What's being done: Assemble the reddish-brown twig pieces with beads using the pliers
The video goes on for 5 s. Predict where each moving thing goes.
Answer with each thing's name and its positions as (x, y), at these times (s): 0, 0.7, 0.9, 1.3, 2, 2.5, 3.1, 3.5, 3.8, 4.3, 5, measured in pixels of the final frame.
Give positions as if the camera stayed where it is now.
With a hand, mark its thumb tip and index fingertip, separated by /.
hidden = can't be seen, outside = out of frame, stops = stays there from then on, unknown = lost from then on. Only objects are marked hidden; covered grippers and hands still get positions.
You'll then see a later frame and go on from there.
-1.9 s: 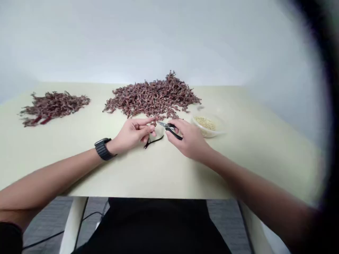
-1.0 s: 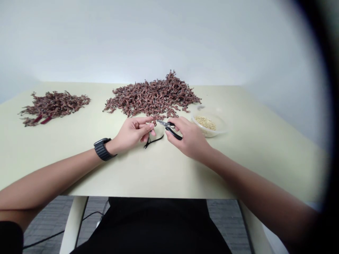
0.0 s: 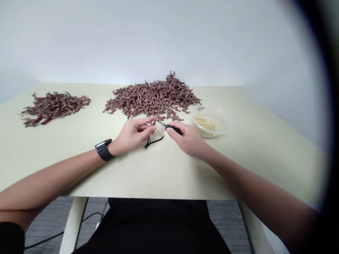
reddish-brown twig piece: hidden hidden hidden hidden hidden hidden hidden hidden hidden (154, 125) (162, 132)
left hand: (156, 130)/(158, 118) (125, 101)/(125, 97) (79, 98)/(71, 91) (91, 103)/(92, 102) (139, 119)/(148, 115) (142, 121)/(149, 121) (140, 117)/(145, 112) (140, 115)/(142, 114) (143, 116)/(143, 113) (159, 128)/(156, 132) (163, 141)/(160, 141)
right hand: (168, 129)/(166, 131) (169, 131)/(169, 125) (168, 133)/(168, 125) (168, 134)/(169, 127) (167, 137)/(168, 127) (178, 126)/(176, 123) (202, 122)/(202, 124) (200, 120)/(201, 123) (204, 121)/(201, 122) (200, 109)/(197, 110) (167, 137)/(167, 139)

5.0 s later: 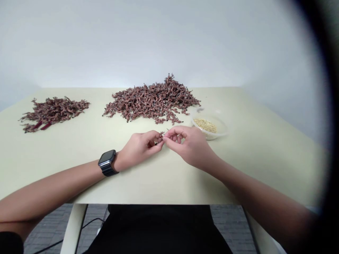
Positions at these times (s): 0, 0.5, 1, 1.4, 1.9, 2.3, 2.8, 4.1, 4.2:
reddish-brown twig piece: (162, 135) (162, 136) (162, 136) (158, 141) (162, 132) (160, 136) (159, 134) stops
left hand: (162, 144)/(160, 144) (162, 145)/(160, 145) (161, 145)/(159, 145) (164, 147)/(164, 148) (162, 137)/(163, 133) (158, 142)/(160, 137) (160, 137)/(158, 137) stops
right hand: (167, 140)/(166, 142) (166, 141)/(166, 143) (167, 141)/(165, 142) (165, 139)/(168, 136) (165, 140)/(165, 133) (162, 143)/(163, 136) (200, 123)/(199, 124) (202, 122)/(201, 124) (202, 121)/(202, 124)

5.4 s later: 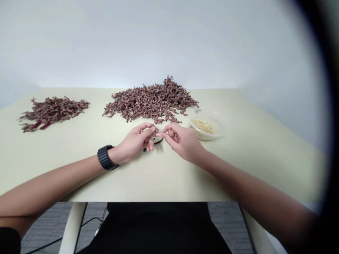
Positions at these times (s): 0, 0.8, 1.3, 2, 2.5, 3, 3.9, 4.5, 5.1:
reddish-brown twig piece: (157, 130) (158, 131) (160, 136) (162, 137) (162, 137) (162, 137) (161, 135) stops
left hand: (158, 128)/(156, 131) (158, 130)/(157, 128) (161, 135)/(159, 133) (165, 140)/(164, 142) (163, 136)/(163, 141) (164, 136)/(163, 140) (164, 143)/(160, 140) (164, 141)/(161, 142) (163, 140)/(159, 137)

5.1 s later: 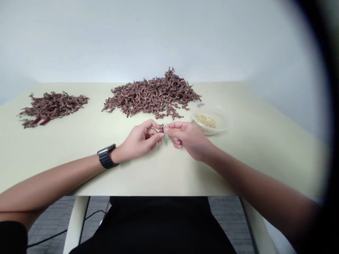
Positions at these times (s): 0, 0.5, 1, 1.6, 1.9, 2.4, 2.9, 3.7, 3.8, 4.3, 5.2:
reddish-brown twig piece: (162, 128) (162, 130) (161, 128) (163, 129) (163, 130) (162, 132) (163, 132) (163, 132) (163, 133) (163, 134) (163, 136)
left hand: (164, 135)/(160, 132) (166, 137)/(162, 134) (164, 136)/(160, 132) (165, 136)/(161, 133) (165, 138)/(161, 133) (163, 141)/(162, 134) (165, 137)/(162, 136) (166, 138)/(162, 137) (166, 139)/(161, 137) (165, 141)/(161, 139) (168, 141)/(163, 141)
right hand: (164, 130)/(166, 132) (166, 132)/(168, 134) (165, 132)/(166, 132) (168, 135)/(168, 138) (168, 137)/(170, 140) (167, 134)/(168, 138) (168, 138)/(171, 142) (167, 138)/(171, 142) (166, 139)/(171, 142) (167, 139)/(173, 145) (165, 143)/(172, 146)

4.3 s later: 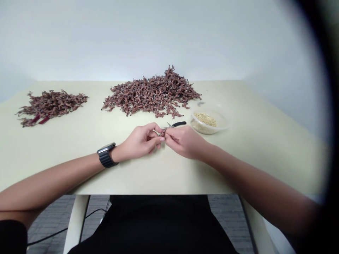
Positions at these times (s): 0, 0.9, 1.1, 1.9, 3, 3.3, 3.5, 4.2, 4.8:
left hand: (165, 140)/(161, 138) (168, 139)/(163, 140) (167, 138)/(162, 138) (162, 140)/(162, 135) (164, 140)/(162, 136) (163, 138)/(162, 135) (166, 135)/(162, 135) (168, 139)/(161, 138) (160, 127)/(159, 131)
right hand: (167, 138)/(173, 144) (165, 141)/(172, 145) (166, 137)/(173, 143) (167, 135)/(170, 141) (167, 136)/(172, 144) (167, 134)/(171, 142) (167, 136)/(171, 141) (166, 138)/(173, 143) (162, 135)/(159, 122)

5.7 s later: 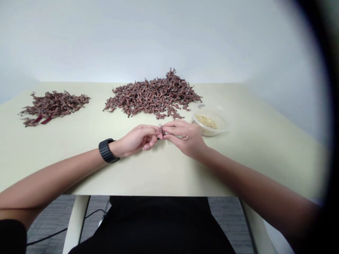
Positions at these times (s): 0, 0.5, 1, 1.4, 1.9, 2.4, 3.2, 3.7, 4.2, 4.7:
left hand: (160, 132)/(162, 139) (160, 134)/(160, 140) (159, 136)/(158, 142) (157, 141)/(157, 140) (159, 133)/(159, 142) (159, 136)/(158, 144) (159, 142)/(151, 147) (160, 133)/(158, 142) (160, 134)/(159, 138) (160, 136)/(157, 140)
right hand: (165, 135)/(160, 135) (166, 136)/(160, 139) (161, 139)/(158, 139) (160, 140)/(164, 148) (166, 135)/(157, 135) (165, 136)/(155, 137) (158, 141)/(161, 148) (164, 136)/(158, 137) (164, 136)/(158, 135) (164, 137)/(158, 140)

